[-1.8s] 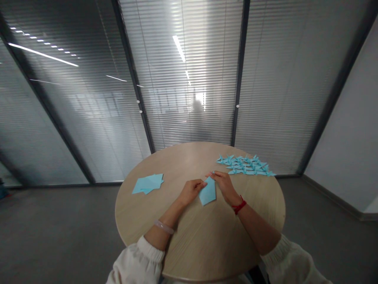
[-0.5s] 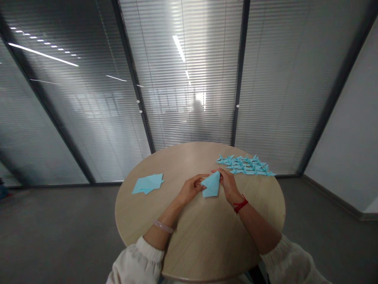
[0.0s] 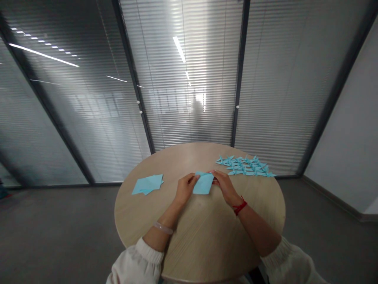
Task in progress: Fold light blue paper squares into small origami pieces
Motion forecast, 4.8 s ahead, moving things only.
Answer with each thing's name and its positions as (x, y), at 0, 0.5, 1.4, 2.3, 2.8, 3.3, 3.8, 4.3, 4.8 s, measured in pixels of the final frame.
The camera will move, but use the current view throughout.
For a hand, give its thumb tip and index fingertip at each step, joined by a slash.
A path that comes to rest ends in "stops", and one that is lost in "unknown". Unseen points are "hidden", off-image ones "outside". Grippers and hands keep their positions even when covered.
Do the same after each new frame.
light blue folded paper square: (203, 184) (201, 185) (198, 181) (197, 184) (196, 184) (195, 186) (197, 187) (199, 189) (199, 192)
left hand: (199, 176)/(199, 182) (200, 179)/(200, 180) (193, 172)/(194, 178) (193, 172)/(197, 175) unknown
right hand: (213, 171)/(207, 174) (204, 180)/(205, 179) (204, 178)/(202, 180) (206, 180)/(199, 176) (206, 182)/(197, 180) (204, 185)/(195, 182) (204, 178)/(201, 180) (201, 183)/(203, 189) (200, 184)/(205, 191)

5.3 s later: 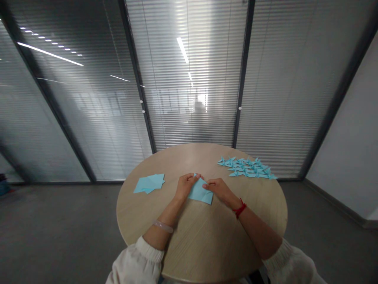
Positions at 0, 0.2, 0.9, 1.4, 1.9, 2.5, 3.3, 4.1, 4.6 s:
left hand: (201, 176)/(202, 179) (201, 176)/(202, 179) (198, 174)/(200, 180) (204, 179)/(200, 184) (204, 183)/(201, 182) (202, 182)/(198, 177) (200, 180)/(195, 175) (200, 178)/(197, 178) (198, 174)/(198, 179)

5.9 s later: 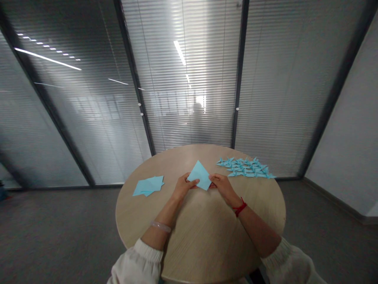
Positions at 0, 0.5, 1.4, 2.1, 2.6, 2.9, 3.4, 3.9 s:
light blue folded paper square: (200, 175) (204, 184) (197, 179) (197, 180) (201, 181) stops
left hand: (201, 180)/(199, 176) (203, 182)/(202, 178) (197, 178)/(197, 181) (197, 180)/(198, 183) (202, 184)/(205, 184) (204, 184)/(208, 185) (205, 187)/(207, 186) (205, 186)/(206, 188)
right hand: (209, 176)/(208, 181) (210, 177)/(207, 178) (203, 189)/(198, 185) (202, 190)/(199, 187) (204, 183)/(206, 184) (205, 184)/(208, 183) (205, 185)/(208, 172) (205, 185)/(208, 173)

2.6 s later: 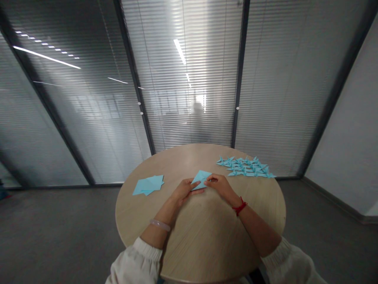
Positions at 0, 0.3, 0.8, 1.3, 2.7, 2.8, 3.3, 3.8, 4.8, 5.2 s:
left hand: (202, 183)/(205, 183) (204, 184)/(207, 184) (205, 186)/(207, 185) (205, 185)/(206, 187) (194, 174)/(193, 174) (194, 174)/(193, 173) (193, 173)/(193, 172) (194, 173)/(193, 173) (198, 176)/(196, 174) (195, 174)/(193, 174)
right hand: (204, 183)/(205, 183) (204, 183)/(208, 182) (205, 184)/(208, 171) (205, 184)/(207, 172) (206, 180)/(209, 176) (207, 179)/(209, 176) (207, 178)/(209, 174) (205, 181)/(207, 176) stops

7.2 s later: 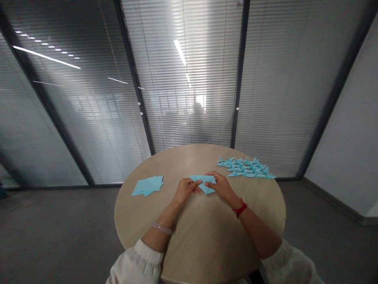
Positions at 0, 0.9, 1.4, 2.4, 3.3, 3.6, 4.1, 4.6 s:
light blue folded paper square: (204, 182) (205, 181) (206, 179) (206, 181) (202, 190) (199, 195) (198, 199) (198, 196)
left hand: (203, 180)/(200, 188) (206, 183)/(204, 192) (206, 184)/(206, 194) (201, 180)/(200, 188) (198, 179)/(198, 185) (198, 177)/(197, 185) (197, 176)/(196, 183) (196, 175)/(198, 174)
right hand: (204, 184)/(205, 178) (205, 182)/(206, 177) (205, 181)/(207, 176) (204, 182)/(206, 179) (199, 191)/(198, 187) (198, 196)/(196, 192) (197, 202)/(194, 197) (198, 193)/(198, 194)

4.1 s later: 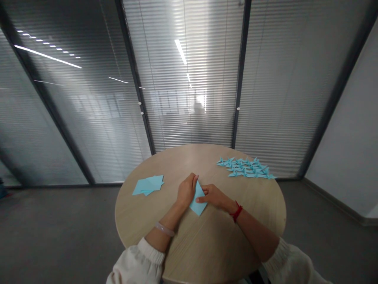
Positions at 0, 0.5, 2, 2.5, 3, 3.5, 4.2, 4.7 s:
light blue folded paper square: (198, 200) (198, 196) (206, 188) (204, 185) (201, 185) (201, 185) (197, 185) (196, 187)
left hand: (197, 177)/(196, 183) (196, 176)/(198, 174) (202, 185)/(203, 174) (201, 179)/(199, 185) (198, 177)/(199, 181) (196, 176)/(199, 181) (193, 175)/(197, 177) (195, 175)/(197, 179)
right hand: (197, 202)/(194, 197) (198, 194)/(198, 194) unknown

